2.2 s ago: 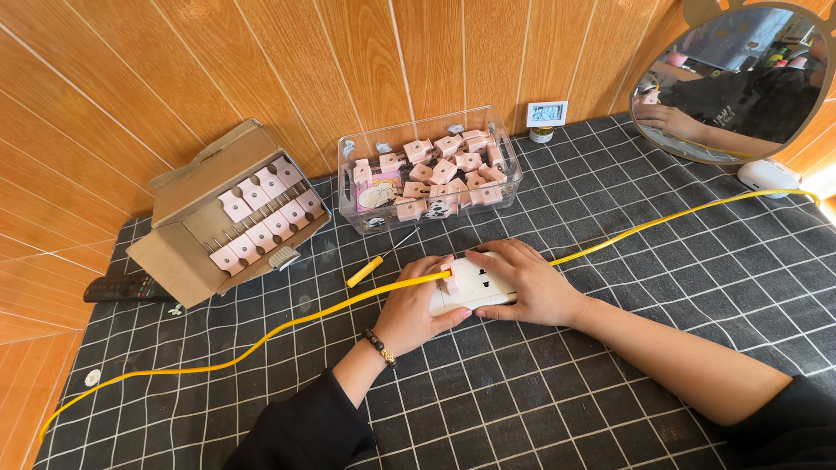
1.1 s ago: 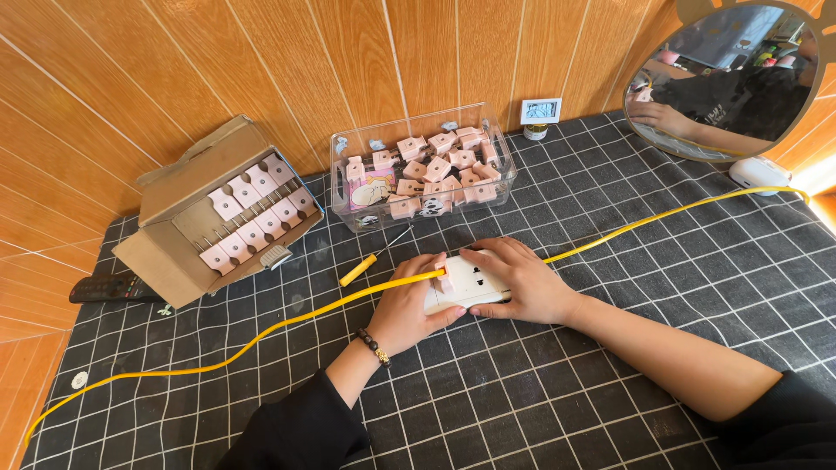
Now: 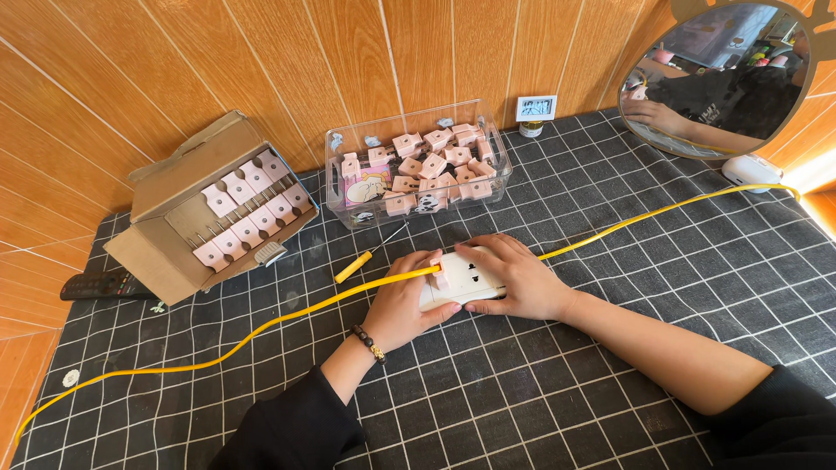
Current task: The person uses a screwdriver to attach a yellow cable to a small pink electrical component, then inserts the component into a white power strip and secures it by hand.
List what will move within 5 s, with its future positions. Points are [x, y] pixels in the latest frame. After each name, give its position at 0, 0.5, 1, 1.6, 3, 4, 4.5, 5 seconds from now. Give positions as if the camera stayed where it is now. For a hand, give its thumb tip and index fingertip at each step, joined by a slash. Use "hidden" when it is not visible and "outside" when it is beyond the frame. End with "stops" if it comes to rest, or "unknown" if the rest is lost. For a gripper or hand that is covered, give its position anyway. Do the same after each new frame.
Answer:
left hand: [456, 306]/[439, 247] [456, 307]/[437, 248] [455, 305]/[424, 235] [454, 306]/[427, 239] [456, 307]/[439, 249] [456, 307]/[438, 246] [455, 306]/[428, 238] [458, 305]/[433, 238]
right hand: [465, 311]/[458, 247] [465, 311]/[458, 249] [468, 311]/[468, 227] [468, 311]/[462, 234] [465, 310]/[457, 250] [465, 311]/[456, 249] [467, 310]/[462, 233] [467, 311]/[463, 233]

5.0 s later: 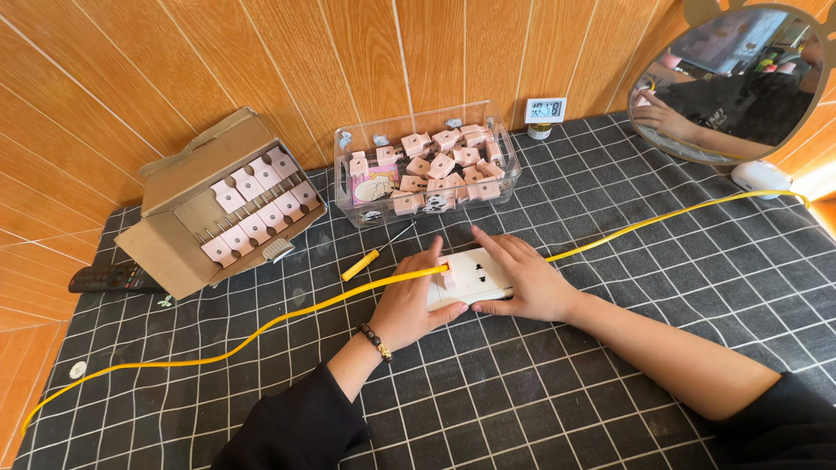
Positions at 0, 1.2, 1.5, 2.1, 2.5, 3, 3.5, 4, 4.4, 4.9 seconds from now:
right hand: [474, 311]/[471, 233] [474, 311]/[469, 238] [472, 310]/[465, 250] [472, 310]/[466, 251] [473, 310]/[465, 247] [472, 311]/[468, 235] [474, 310]/[471, 231] [475, 310]/[471, 232] [472, 309]/[466, 245] [472, 307]/[464, 249]

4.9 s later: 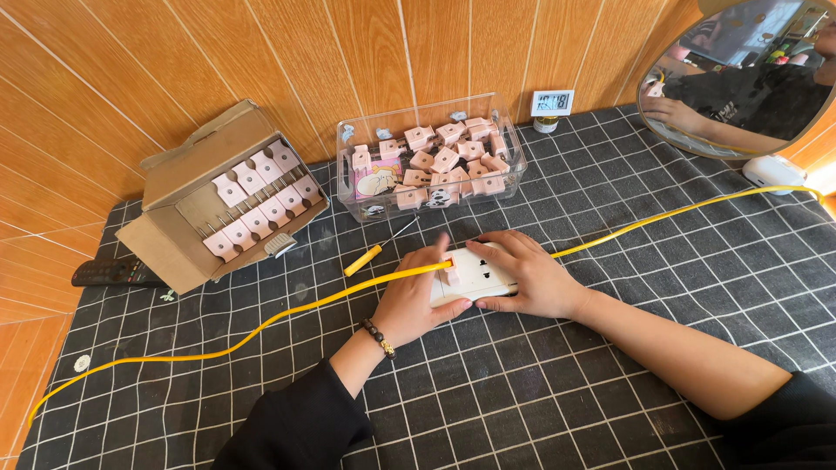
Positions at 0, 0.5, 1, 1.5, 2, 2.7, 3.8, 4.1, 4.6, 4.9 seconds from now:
pink plug with yellow cable: [449, 270] [449, 270] [449, 270] [449, 270] [449, 270] [449, 270] [491, 265] [494, 248] stops
left hand: [466, 301]/[446, 237] [467, 303]/[450, 244] [467, 304]/[449, 244] [468, 301]/[445, 233] [466, 301]/[436, 229] [468, 303]/[449, 241] [489, 280]/[483, 250] [467, 302]/[445, 245] [472, 302]/[449, 247] [472, 293]/[456, 235]
right hand: [475, 304]/[467, 245] [477, 307]/[470, 245] [474, 309]/[470, 239] [476, 308]/[473, 230] [479, 308]/[483, 219] [477, 308]/[471, 243] [480, 310]/[479, 232] [479, 311]/[480, 232] [484, 388]/[470, 379] [364, 361]/[322, 350]

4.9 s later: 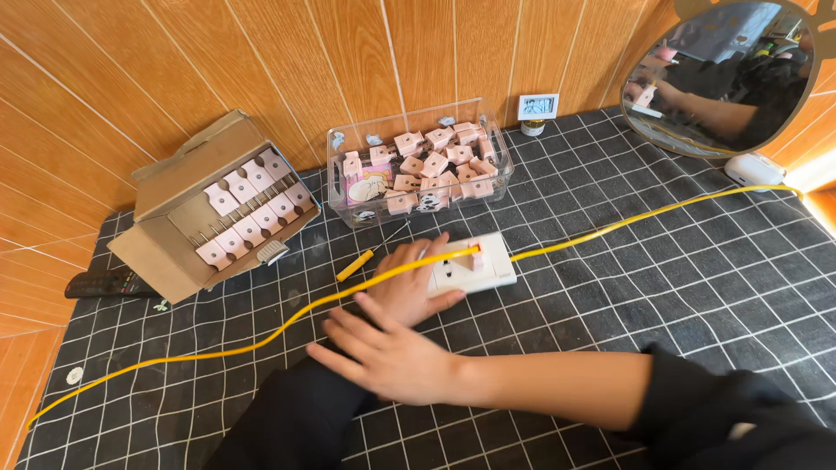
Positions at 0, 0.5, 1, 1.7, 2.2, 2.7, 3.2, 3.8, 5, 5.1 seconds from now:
right hand: [356, 361]/[314, 351] [286, 442]/[257, 429] unknown

